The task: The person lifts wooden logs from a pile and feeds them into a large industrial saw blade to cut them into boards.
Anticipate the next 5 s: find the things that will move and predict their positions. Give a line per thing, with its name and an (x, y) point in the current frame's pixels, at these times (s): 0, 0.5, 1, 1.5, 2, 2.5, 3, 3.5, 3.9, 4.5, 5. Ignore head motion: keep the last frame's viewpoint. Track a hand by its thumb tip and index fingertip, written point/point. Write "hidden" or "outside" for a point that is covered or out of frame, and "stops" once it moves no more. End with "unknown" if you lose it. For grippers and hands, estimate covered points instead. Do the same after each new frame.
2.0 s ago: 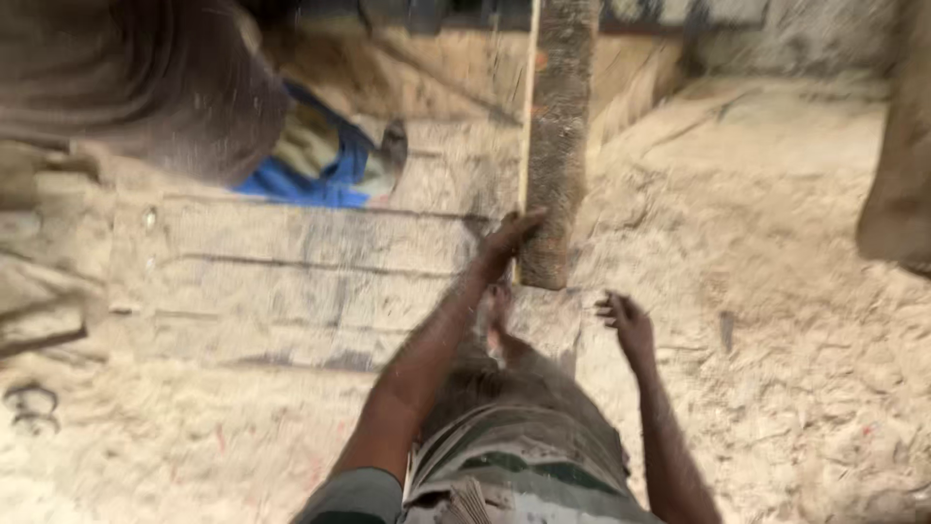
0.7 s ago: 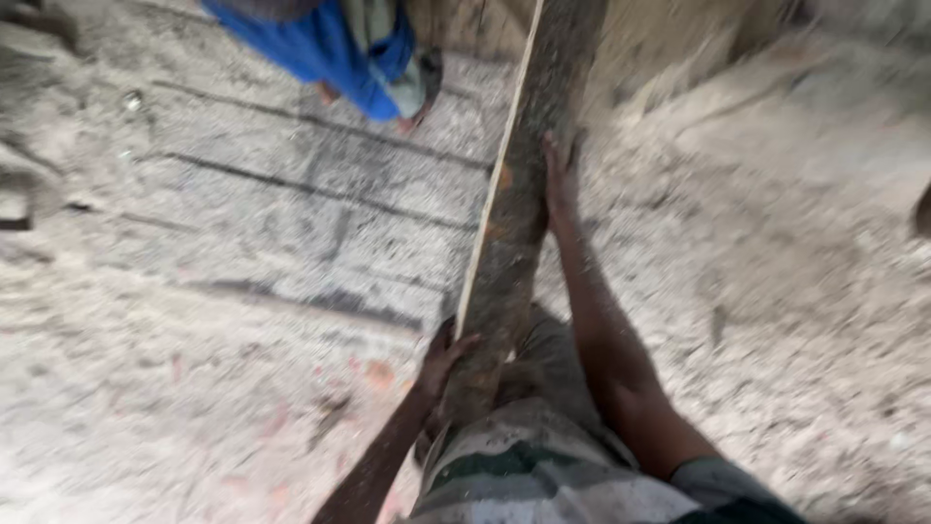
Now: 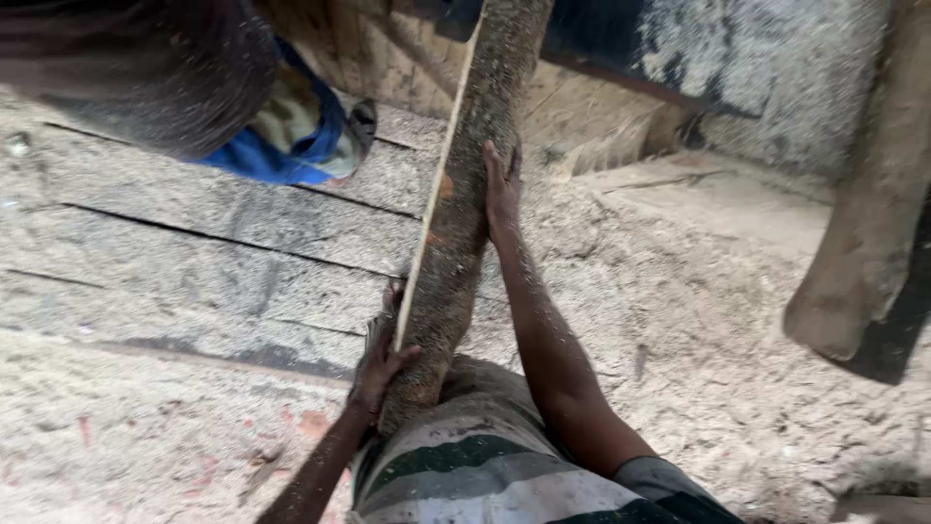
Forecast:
bark-covered log with a flat sawn side: (465, 204) (495, 127) (524, 4) outside outside outside outside outside outside hidden hidden
round brown log with mossy bark and a knot: (866, 196) (866, 196) (866, 196) (866, 196) (866, 196) (866, 196) (866, 196) (866, 196) (872, 205) (857, 194) (771, 174)
left hand: (418, 348)/(396, 317) (455, 204)/(438, 194) (495, 66)/(458, 53) outside outside outside outside (574, 83)/(567, 80) (541, 181)/(526, 191) (529, 231)/(518, 232) (501, 246)/(483, 258)
right hand: (493, 152)/(518, 143) (523, 29)/(557, 23) (499, 34)/(546, 22) outside outside (663, 41)/(672, 40) (674, 142)/(678, 144) (823, 229)/(835, 236) (879, 257)/(895, 277) (829, 232)/(850, 248) (829, 250)/(790, 266)

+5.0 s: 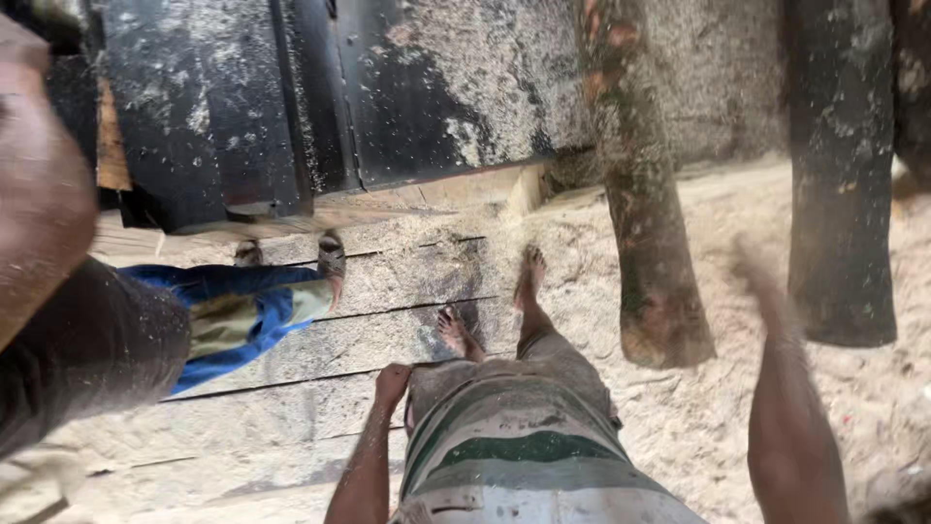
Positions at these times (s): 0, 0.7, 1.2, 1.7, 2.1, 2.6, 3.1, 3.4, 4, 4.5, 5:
round brown log with mossy bark and a knot: (640, 182) (541, 187) (457, 229) (486, 221) (509, 227) (502, 239) (461, 396) (462, 460) (459, 462) (446, 390) (432, 350)
left hand: (418, 349)/(414, 360) (500, 307)/(507, 308) (423, 319)/(454, 317) (488, 370)/(429, 334) (537, 375)/(479, 336) (551, 377)/(506, 339) outside outside outside outside outside/(432, 485)
right hand: (721, 238)/(704, 258) (583, 284)/(623, 273) (442, 328)/(494, 268) (511, 295)/(483, 296) (552, 296)/(530, 294) (551, 282)/(530, 279) (492, 470)/(477, 446) outside outside outside/(466, 498) (437, 495)/(462, 434)

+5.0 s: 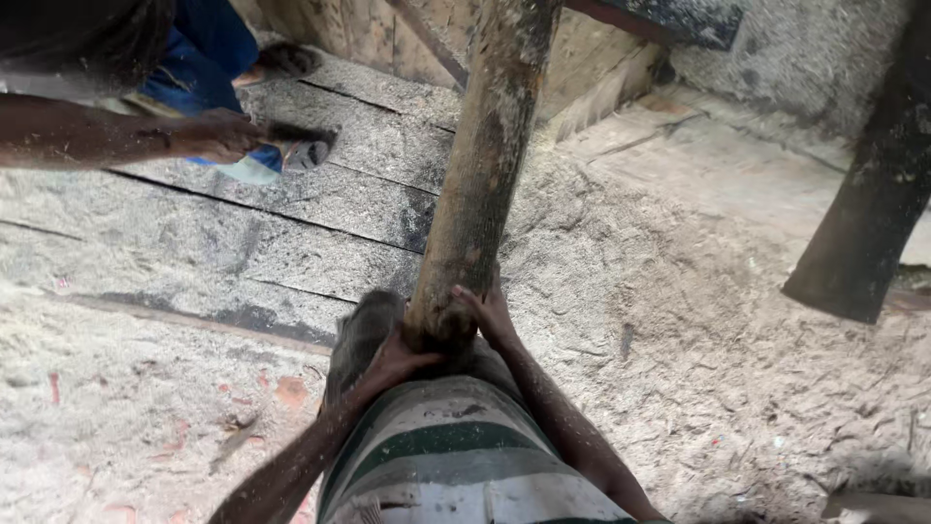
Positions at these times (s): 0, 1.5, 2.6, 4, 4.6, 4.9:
round brown log with mossy bark and a knot: (484, 167) outside outside outside hidden hidden
left hand: (443, 358)/(411, 314) (526, 6)/(474, 9) outside outside outside outside
right hand: (456, 288)/(490, 253) outside outside outside outside outside

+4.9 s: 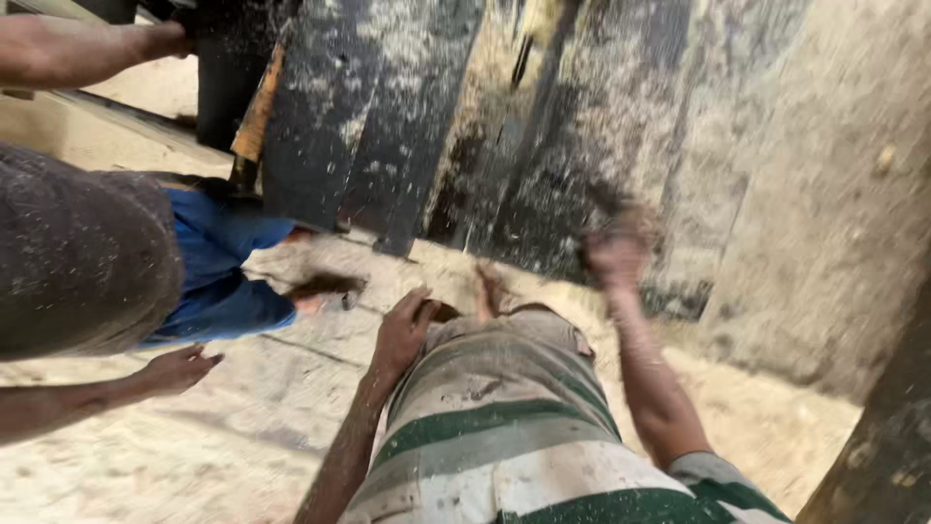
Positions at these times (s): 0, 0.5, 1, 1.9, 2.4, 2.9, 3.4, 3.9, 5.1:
round brown log with mossy bark and a knot: hidden hidden (586, 238) (460, 489) outside (423, 508) (432, 469) (454, 383) (496, 228)
left hand: (432, 307)/(429, 295) (414, 385)/(411, 368) (402, 438)/(403, 419) outside outside outside outside (390, 515)/(397, 484) (448, 303)/(451, 301)
right hand: (602, 221)/(641, 197) (658, 366)/(695, 385) (596, 443)/(612, 437) outside outside outside outside/(442, 518) (428, 472)/(465, 437) (485, 276)/(515, 267)

